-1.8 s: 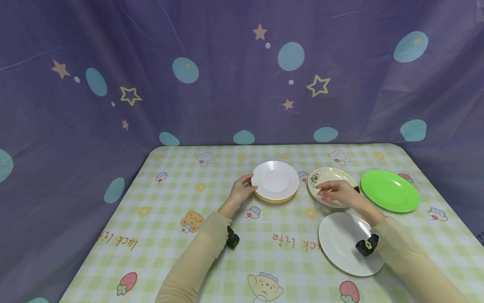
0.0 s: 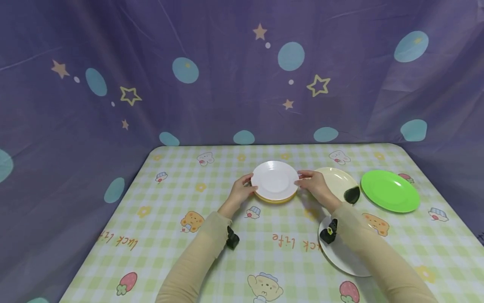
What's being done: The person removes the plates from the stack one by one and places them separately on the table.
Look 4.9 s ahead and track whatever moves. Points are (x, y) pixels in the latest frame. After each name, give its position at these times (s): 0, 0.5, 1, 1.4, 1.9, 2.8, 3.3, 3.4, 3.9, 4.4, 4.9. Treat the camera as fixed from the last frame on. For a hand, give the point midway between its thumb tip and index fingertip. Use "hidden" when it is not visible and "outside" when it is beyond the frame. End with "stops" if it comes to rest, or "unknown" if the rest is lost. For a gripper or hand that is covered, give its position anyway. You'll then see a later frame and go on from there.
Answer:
white plate: (275, 180) (275, 180) (276, 180) (276, 180) (279, 180) (282, 180) (285, 182) (286, 183) (293, 186) (301, 190) (312, 194)
right hand: (292, 177) (290, 178) (291, 178) (292, 178) (295, 178) (298, 177) (302, 178) (303, 179) (311, 181) (318, 184) (327, 187)

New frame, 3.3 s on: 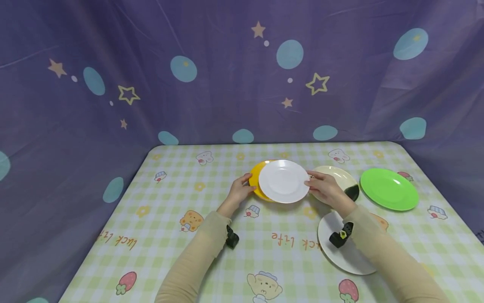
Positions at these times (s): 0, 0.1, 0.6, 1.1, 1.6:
white plate: (284, 181) (285, 182) (292, 185) (300, 188) (311, 193)
right hand: (301, 177) (302, 177) (310, 180) (317, 183) (327, 186)

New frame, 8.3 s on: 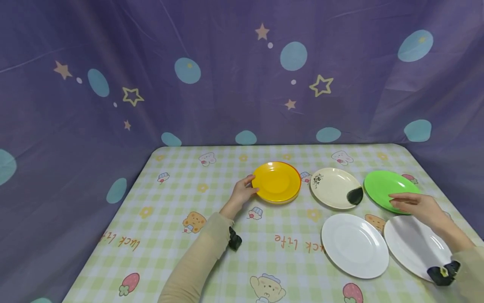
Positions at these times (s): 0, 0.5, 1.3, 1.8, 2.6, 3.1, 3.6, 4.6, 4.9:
yellow plate: (276, 182) (276, 182) (276, 182) (275, 182) (271, 182) (268, 181) (257, 178) (238, 178) (232, 180)
left hand: (251, 182) (251, 182) (251, 182) (250, 181) (243, 180) (241, 180) (231, 178) (210, 179) (206, 181)
right hand: (383, 200) (338, 187) (302, 180) (295, 179) stops

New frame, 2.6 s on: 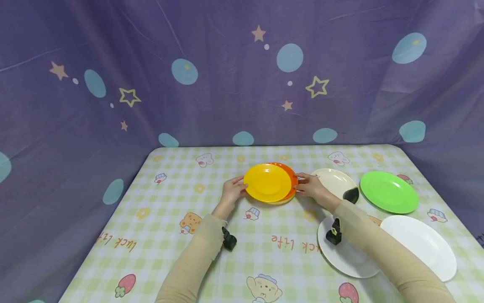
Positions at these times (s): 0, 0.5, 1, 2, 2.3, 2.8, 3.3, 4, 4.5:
yellow plate: (268, 183) (265, 181) (254, 178) (235, 178) (229, 180) (225, 184) (223, 186) stops
left hand: (240, 180) (238, 180) (228, 179) (207, 180) (203, 181) (198, 184) (196, 186) (196, 187) (195, 181)

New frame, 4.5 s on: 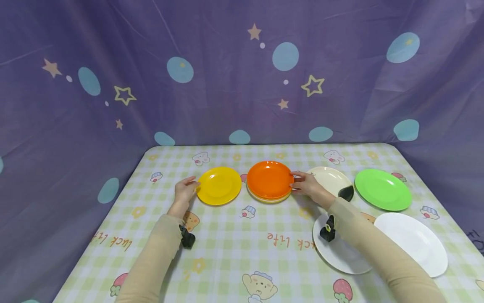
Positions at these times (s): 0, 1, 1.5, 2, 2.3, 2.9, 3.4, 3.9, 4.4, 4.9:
left hand: (191, 179) (220, 174) (231, 175) (240, 178) stops

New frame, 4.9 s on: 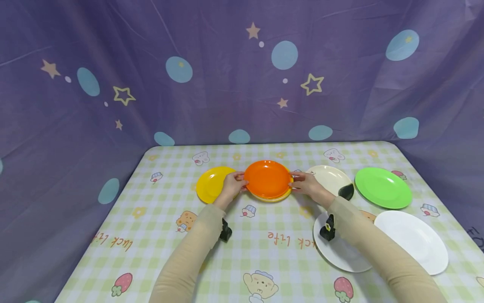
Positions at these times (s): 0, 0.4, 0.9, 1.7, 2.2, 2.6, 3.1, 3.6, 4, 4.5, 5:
orange plate: (267, 179) (265, 179) (265, 180) (260, 177) (250, 176) (242, 175) (231, 175) (219, 176) (208, 177) (196, 179) (183, 181)
left hand: (242, 177) (240, 177) (239, 177) (233, 174) (223, 174) (215, 175) (204, 176) (191, 177) (181, 180) (168, 184) (155, 188)

